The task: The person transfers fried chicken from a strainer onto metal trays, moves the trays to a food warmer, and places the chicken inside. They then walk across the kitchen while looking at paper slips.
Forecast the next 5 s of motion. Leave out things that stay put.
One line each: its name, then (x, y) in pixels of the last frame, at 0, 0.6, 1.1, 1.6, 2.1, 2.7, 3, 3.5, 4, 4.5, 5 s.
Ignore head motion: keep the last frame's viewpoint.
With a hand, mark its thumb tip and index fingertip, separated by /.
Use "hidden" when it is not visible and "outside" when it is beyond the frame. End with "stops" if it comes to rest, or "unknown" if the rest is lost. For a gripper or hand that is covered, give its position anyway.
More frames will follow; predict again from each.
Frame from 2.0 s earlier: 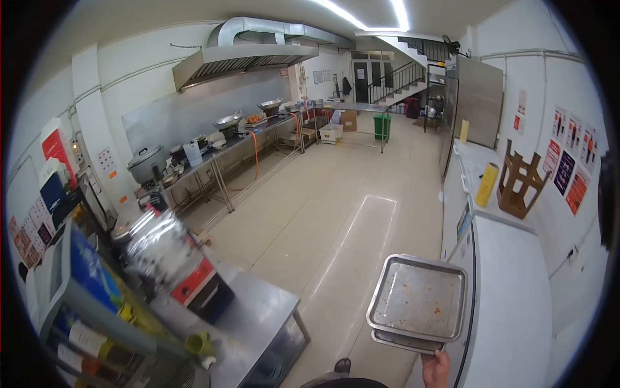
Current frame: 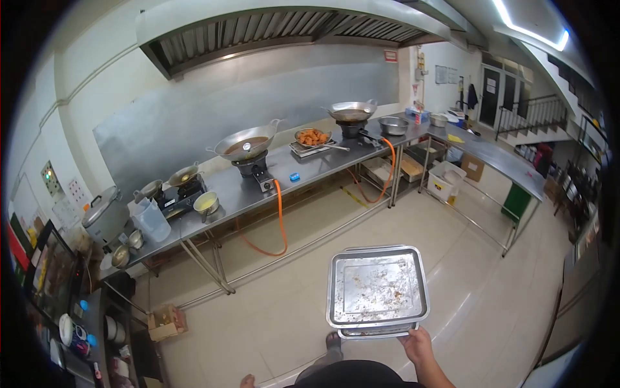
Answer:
shiny metal tray: (377, 285) (347, 198) (337, 181) (314, 174) (310, 171) stops
metal tray with crumbs: (376, 332) (355, 227) (354, 194) (342, 167) (347, 155) (338, 158) stops
white paper slips: hidden (299, 195) (306, 189) (301, 185) (306, 186) (312, 187) (317, 226) (289, 210) (287, 219) (285, 228) (284, 237)
left hand: (256, 374)/(253, 370) (308, 200)/(310, 204) (315, 190)/(315, 192) (311, 185)/(309, 187) (319, 180)/(318, 182) (319, 183)/(314, 189) (330, 222)/(319, 226) (305, 210)/(293, 213) (295, 235)/(284, 239) (298, 238)/(290, 245) (296, 232)/(287, 239)
right hand: (411, 329)/(408, 322) (377, 216)/(373, 214) (365, 178)/(362, 179) (361, 165)/(359, 166) (366, 157)/(364, 157) (369, 159)/(370, 161) (377, 173)/(378, 173) (352, 179)/(353, 181) (322, 140)/(323, 142) (322, 140)/(322, 139) (324, 137)/(324, 137)

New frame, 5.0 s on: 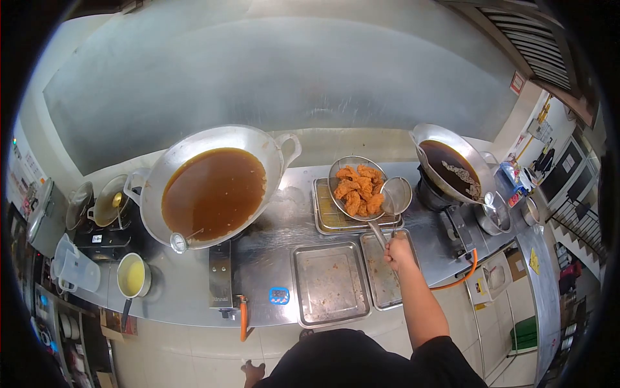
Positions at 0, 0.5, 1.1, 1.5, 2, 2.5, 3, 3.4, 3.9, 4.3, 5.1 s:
white paper slips: (244, 362) (243, 381) (245, 383) (247, 384) (248, 369) (246, 366) (241, 380) (245, 359) (244, 364) stops
small mesh skimmer: (395, 196) (395, 211) (394, 217) (389, 215) (388, 221) (386, 212) (387, 212) (412, 234) (422, 211) (397, 183) (388, 196)
fried chicken piece: (375, 204) (375, 204) (375, 204) (377, 214) (376, 211) (373, 213) (388, 207) (415, 229) (404, 261) (409, 274) (409, 274)
left hand: (263, 365)/(248, 363) (262, 377)/(247, 376) (268, 370)/(253, 369) (267, 379)/(253, 378) (268, 373)/(253, 371) (266, 368)/(249, 367) (263, 383)/(248, 378) (265, 364)/(247, 360) (264, 369)/(247, 366) (271, 371)/(256, 368) (265, 372)/(249, 371)
right hand: (390, 242)/(389, 238) (401, 238)/(399, 240) (411, 202)/(413, 206) (406, 196)/(404, 201) (425, 227)/(422, 229) (406, 212)/(408, 214) (430, 238)/(422, 232) (447, 263)/(440, 255) (447, 255)/(447, 243) (398, 211)/(398, 211) (420, 223)/(413, 216)

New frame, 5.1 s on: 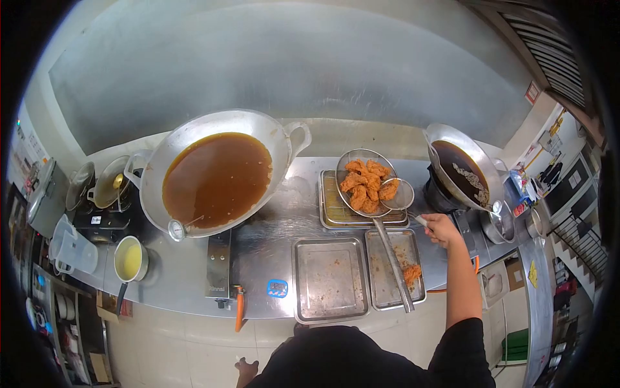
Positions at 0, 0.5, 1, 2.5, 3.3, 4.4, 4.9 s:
white paper slips: (237, 359) (238, 364) (239, 356) (259, 362) (261, 365) hidden hidden
small mesh skimmer: (396, 194) (398, 206) (358, 252) (417, 161) (412, 184) (422, 211) (425, 207)
fried chicken piece: (388, 190) (402, 205) (358, 249) (319, 269) stops
fried chicken piece: hidden hidden hidden (401, 184) (394, 182) (407, 216) (389, 251)
left hand: (258, 363)/(241, 361) (258, 367)/(242, 365) (260, 359)/(244, 355) (280, 364)/(263, 363) (282, 367)/(266, 367) (274, 357)/(258, 355) (273, 352)/(257, 350)
right hand: (428, 226)/(421, 217) (443, 242)/(434, 233) (416, 272)/(405, 265) (447, 197)/(445, 193) (439, 205)/(433, 206) (465, 252)/(457, 245) (453, 256)/(451, 244)

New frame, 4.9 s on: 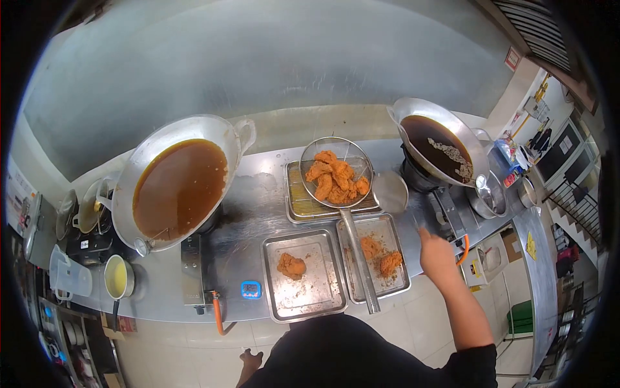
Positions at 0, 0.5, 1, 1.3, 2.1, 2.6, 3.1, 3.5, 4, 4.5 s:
small mesh skimmer: (390, 192) (361, 168) (362, 179) (358, 172) (355, 190) (347, 210) (319, 194) (355, 147) (346, 172) (353, 175)
small fried chicken pieces: (361, 185) (361, 185) (361, 185) (357, 188) (356, 188) (348, 214) (313, 256) stops
left hand: (263, 352)/(248, 350) (269, 360)/(256, 359) (271, 355)/(257, 353) (277, 359)/(262, 357) (280, 354)/(266, 354) (274, 355)/(259, 354) (271, 355)/(256, 354) (268, 362)/(254, 358) (266, 355)/(251, 352) (262, 353)/(248, 352)
right hand: (428, 244)/(424, 230) (376, 200)/(376, 199) (379, 177)/(381, 180) (377, 162)/(379, 162) (408, 182)/(403, 186) (419, 219)/(408, 215) (395, 228)/(383, 215) (399, 185)/(394, 177) (389, 199)/(381, 194) (410, 202)/(403, 199)

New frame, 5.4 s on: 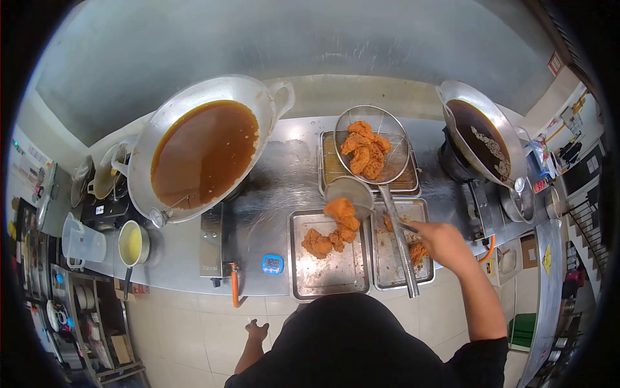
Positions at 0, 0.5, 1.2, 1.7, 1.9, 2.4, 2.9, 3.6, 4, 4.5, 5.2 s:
white paper slips: (249, 321) (254, 328) (254, 325) (253, 323) (253, 319) (253, 327) (254, 332) (252, 322) (251, 322) (257, 337) (253, 323)
small mesh skimmer: (349, 198) (318, 187) (399, 124) (398, 141) (396, 142) (389, 138) (406, 154) (432, 204) (422, 127) (382, 119) (393, 124)
fried chicken piece: (342, 211) (318, 221) stops
fried chicken piece: (382, 145) (382, 145) (382, 145) (382, 145) (381, 142) (377, 140) (394, 155) (417, 219) (416, 230) stops
left hand: (269, 324)/(254, 320) (274, 331)/(259, 328) (274, 330)/(259, 324) (274, 327)/(259, 322) (274, 323)/(258, 320) (273, 332)/(258, 327) (274, 336)/(260, 330) (273, 328)/(257, 321) (273, 329)/(259, 321) (275, 337)/(266, 335) (274, 325)/(258, 322)
right hand: (425, 236)/(416, 224) (409, 224)/(394, 210) (439, 171)/(438, 167) (435, 179)/(432, 176) (439, 174)/(433, 176) (435, 174)/(430, 173) (456, 186)/(450, 187) (483, 244)/(481, 238) (469, 193)/(466, 179) (441, 147)/(435, 139) (441, 163)/(439, 159)

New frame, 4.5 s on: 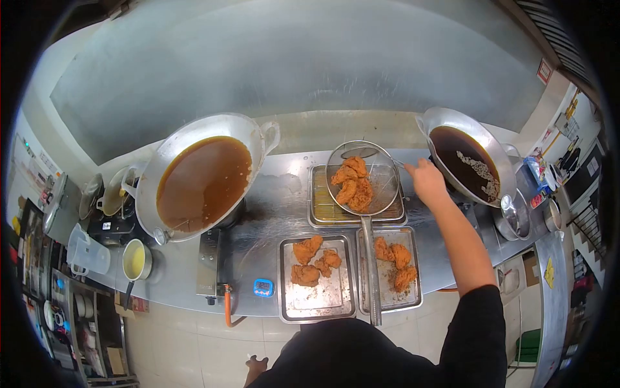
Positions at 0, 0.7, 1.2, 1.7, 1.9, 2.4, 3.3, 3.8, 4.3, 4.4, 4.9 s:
white paper slips: (249, 357) (245, 343) (247, 360) (250, 351) (249, 357) (253, 361) (247, 356) (249, 352) (250, 355) (248, 355) (247, 350)
large long-handled wire strainer: (362, 178) (362, 178) (359, 177) (345, 176) (339, 177) (334, 180) (355, 176) (363, 178) stops
small mesh skimmer: (359, 152) (372, 157) (377, 166) (362, 161) (357, 159) (354, 166) (348, 156) (377, 144) (382, 183) stops
left hand: (266, 358)/(259, 356) (266, 346)/(251, 343) (266, 363)/(261, 359) (270, 353)/(255, 350) (269, 357)/(254, 357) (273, 363)/(259, 360) (266, 358)/(252, 357) (269, 356)/(254, 352) (269, 357)/(255, 354) (268, 357)/(254, 356) (267, 355)/(252, 351)
right hand: (417, 175)/(411, 167) (419, 189)/(417, 186) (423, 197)/(420, 198) (410, 188)/(407, 189) (406, 183)/(403, 181) (411, 187)/(411, 186) (399, 155)/(397, 150) (429, 164)/(428, 163) (425, 203)/(420, 206) (426, 202)/(420, 203) (426, 201)/(421, 200)

